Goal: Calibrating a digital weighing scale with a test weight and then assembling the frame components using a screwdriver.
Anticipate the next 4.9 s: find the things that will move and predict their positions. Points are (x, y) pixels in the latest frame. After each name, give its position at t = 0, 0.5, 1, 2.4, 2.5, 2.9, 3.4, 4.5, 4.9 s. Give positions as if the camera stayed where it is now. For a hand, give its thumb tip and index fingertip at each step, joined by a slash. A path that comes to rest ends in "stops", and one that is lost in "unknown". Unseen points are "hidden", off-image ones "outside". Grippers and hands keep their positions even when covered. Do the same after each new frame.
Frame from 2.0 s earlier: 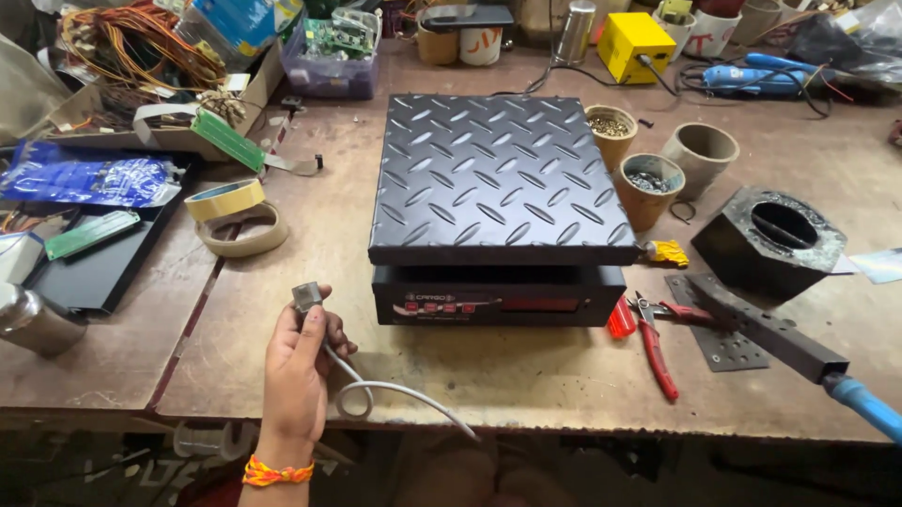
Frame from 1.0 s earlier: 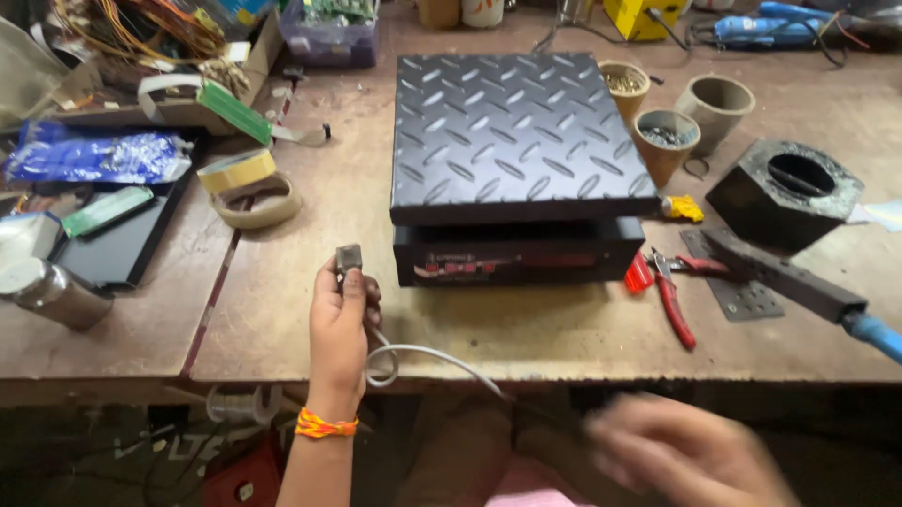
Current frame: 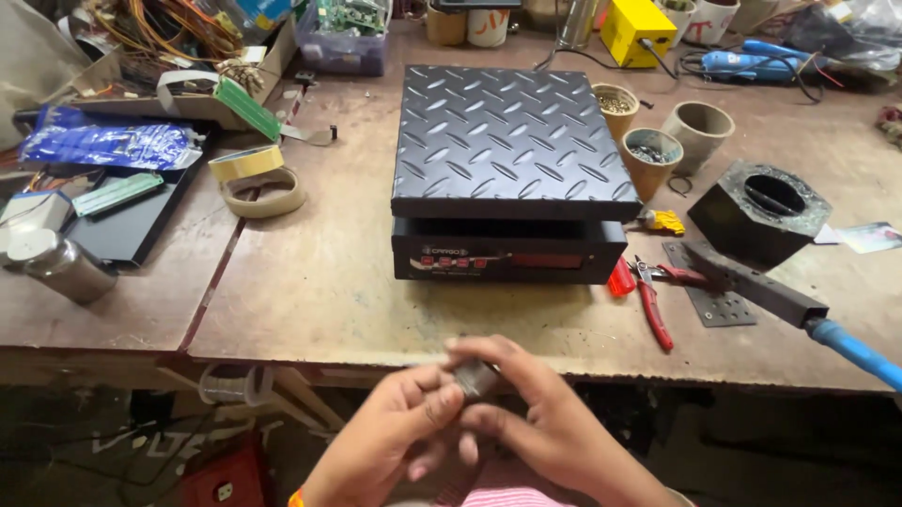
grey cable with connector: (475, 377) (512, 301) (484, 285) (358, 208) (370, 202) (375, 209) (377, 228) stops
left hand: (441, 378)/(455, 395) (508, 320)/(488, 316) (475, 301)/(471, 271) (349, 217)/(353, 196) (362, 210)/(369, 192) (357, 211)/(375, 197) (349, 239)/(379, 218) (379, 240)/(377, 186) (378, 238)/(384, 216)
right hand: (477, 413)/(473, 341) (518, 301)/(521, 281) (505, 296)/(502, 272) (625, 244)/(631, 216) (619, 240)/(620, 214) (610, 237)/(613, 211) (608, 239)/(617, 209) (601, 241)/(622, 213) (652, 238)/(621, 210)

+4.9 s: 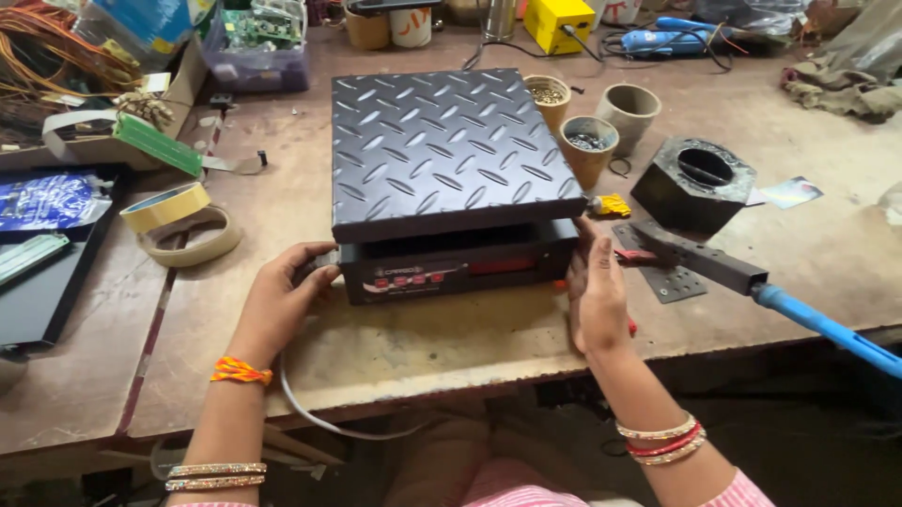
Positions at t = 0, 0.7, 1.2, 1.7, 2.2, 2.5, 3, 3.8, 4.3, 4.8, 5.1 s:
right hand: (608, 240)/(575, 214) (585, 236)/(569, 216) (578, 241)/(567, 219) (581, 240)/(569, 218) (578, 240)/(566, 216) (583, 239)/(567, 216) (576, 242)/(569, 218) (589, 243)/(583, 217) (576, 248)/(579, 217) stops

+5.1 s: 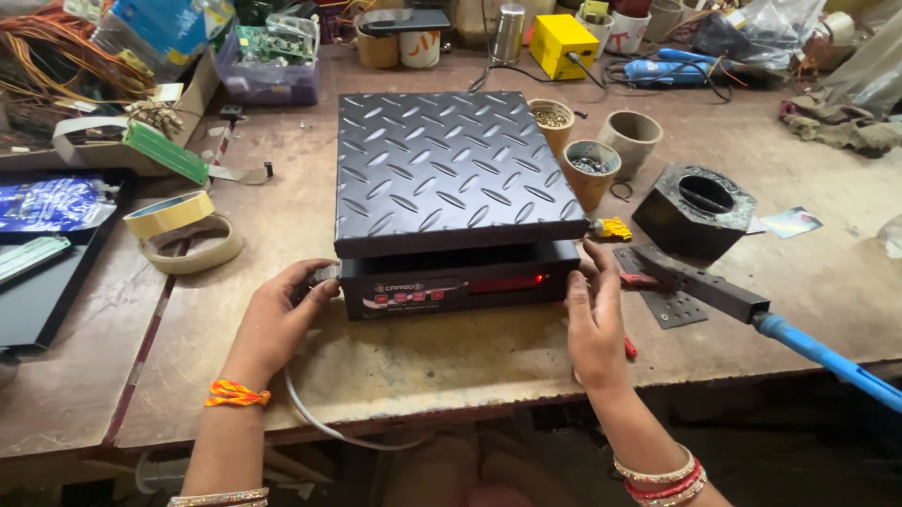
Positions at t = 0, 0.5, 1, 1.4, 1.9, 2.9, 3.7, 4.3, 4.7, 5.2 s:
right hand: (575, 274)/(584, 242) (577, 276)/(581, 245) (568, 281)/(579, 248) (566, 282)/(577, 249) (573, 284)/(580, 250) (559, 289)/(580, 251) (569, 290)/(585, 249) (541, 298)/(563, 244) (546, 300)/(570, 245) (557, 294)/(576, 249)

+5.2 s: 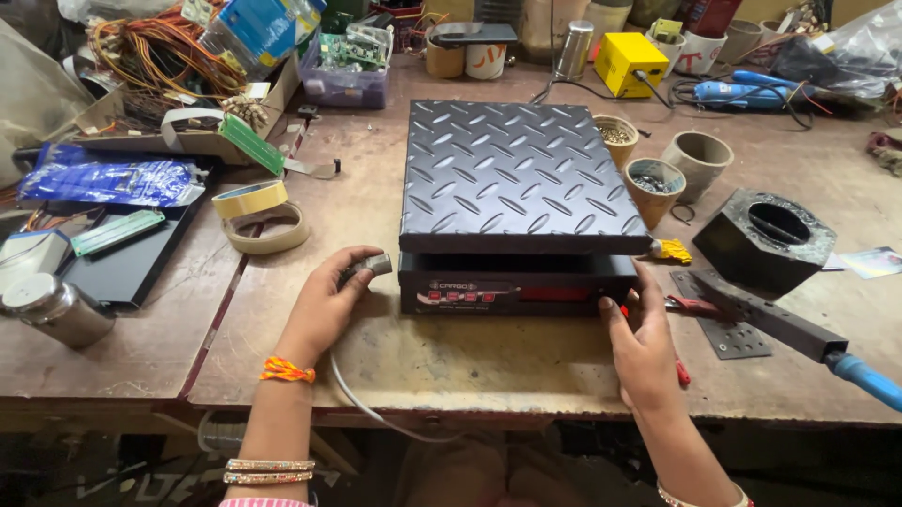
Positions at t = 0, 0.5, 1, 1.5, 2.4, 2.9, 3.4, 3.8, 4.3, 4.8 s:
black diamond-tread scale platter: (514, 169) (514, 169) (514, 169) (514, 169) (514, 169) (514, 169) (514, 169) (514, 169) (520, 164) (532, 59)
right hand: (604, 302)/(628, 259) (601, 302)/(625, 259) (598, 303)/(625, 258) (596, 304)/(628, 258) (556, 450)/(554, 427) (557, 357)/(568, 314) (505, 378)/(507, 335) (650, 207)/(649, 181) (613, 187)/(608, 150) (656, 126)/(668, 61)

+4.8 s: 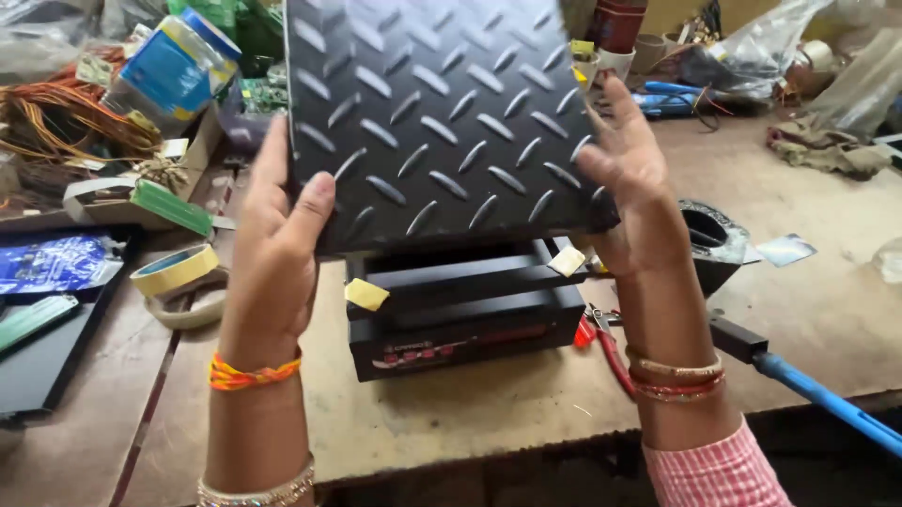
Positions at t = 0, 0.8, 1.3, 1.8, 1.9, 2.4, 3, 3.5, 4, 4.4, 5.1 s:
black diamond-tread scale platter: (444, 113) (681, 76) (696, 163) (731, 169) stops
black weighing scale base with frame: (465, 310) (465, 310) (465, 310) (465, 310) (465, 310) (463, 276) (488, 286) (487, 291) (488, 294) (490, 290) (490, 285)
orange T-handle screwdriver: hidden hidden hidden (557, 235) (554, 231) (552, 113) (464, 143) (457, 146) (440, 171) (432, 163) (437, 151)
left hand: (326, 177)/(315, 115) (500, 297)/(482, 276) (495, 298)/(474, 288) (471, 320)/(457, 297) (471, 324)/(457, 300) (502, 339)/(484, 317) (497, 324)/(473, 334) (464, 298)/(454, 301) (414, 281)/(340, 212) (401, 299)/(352, 226) (402, 293)/(348, 221)
right hand: (575, 158)/(579, 93) (699, 108)/(715, 72) (681, 108)/(686, 108) (585, 245)/(579, 237) (575, 248)/(569, 238) (593, 81)/(584, 49) (468, 110)/(430, 78) (464, 110)/(418, 81) (441, 131)/(403, 94) (381, 122)/(397, 116) (419, 96)/(419, 133)

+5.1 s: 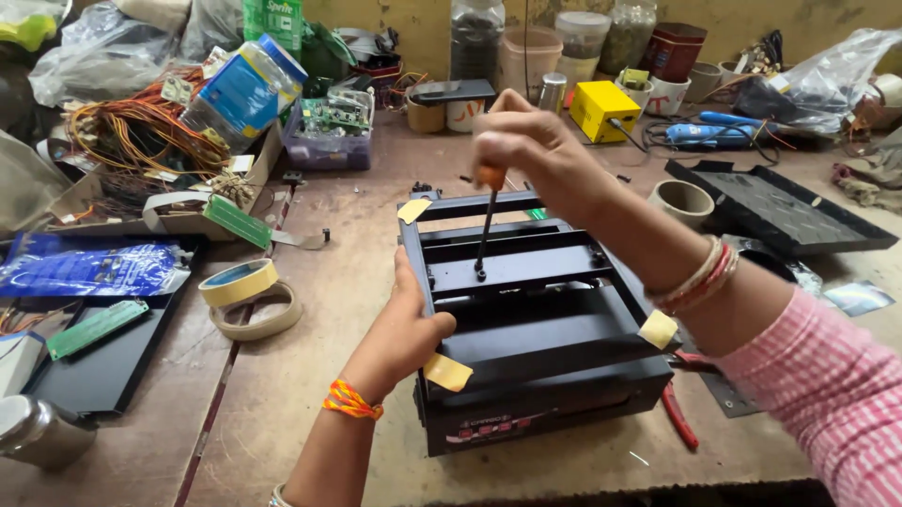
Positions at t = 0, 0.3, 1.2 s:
black weighing scale base with frame: (533, 317) (535, 332) (535, 353)
orange T-handle screwdriver: (493, 190) (487, 200) (481, 208)
left hand: (445, 320)/(396, 248) (452, 296)/(412, 234) (486, 241)/(473, 237)
right hand: (480, 139)/(476, 172) (471, 151)/(480, 179) (508, 237)/(491, 216)

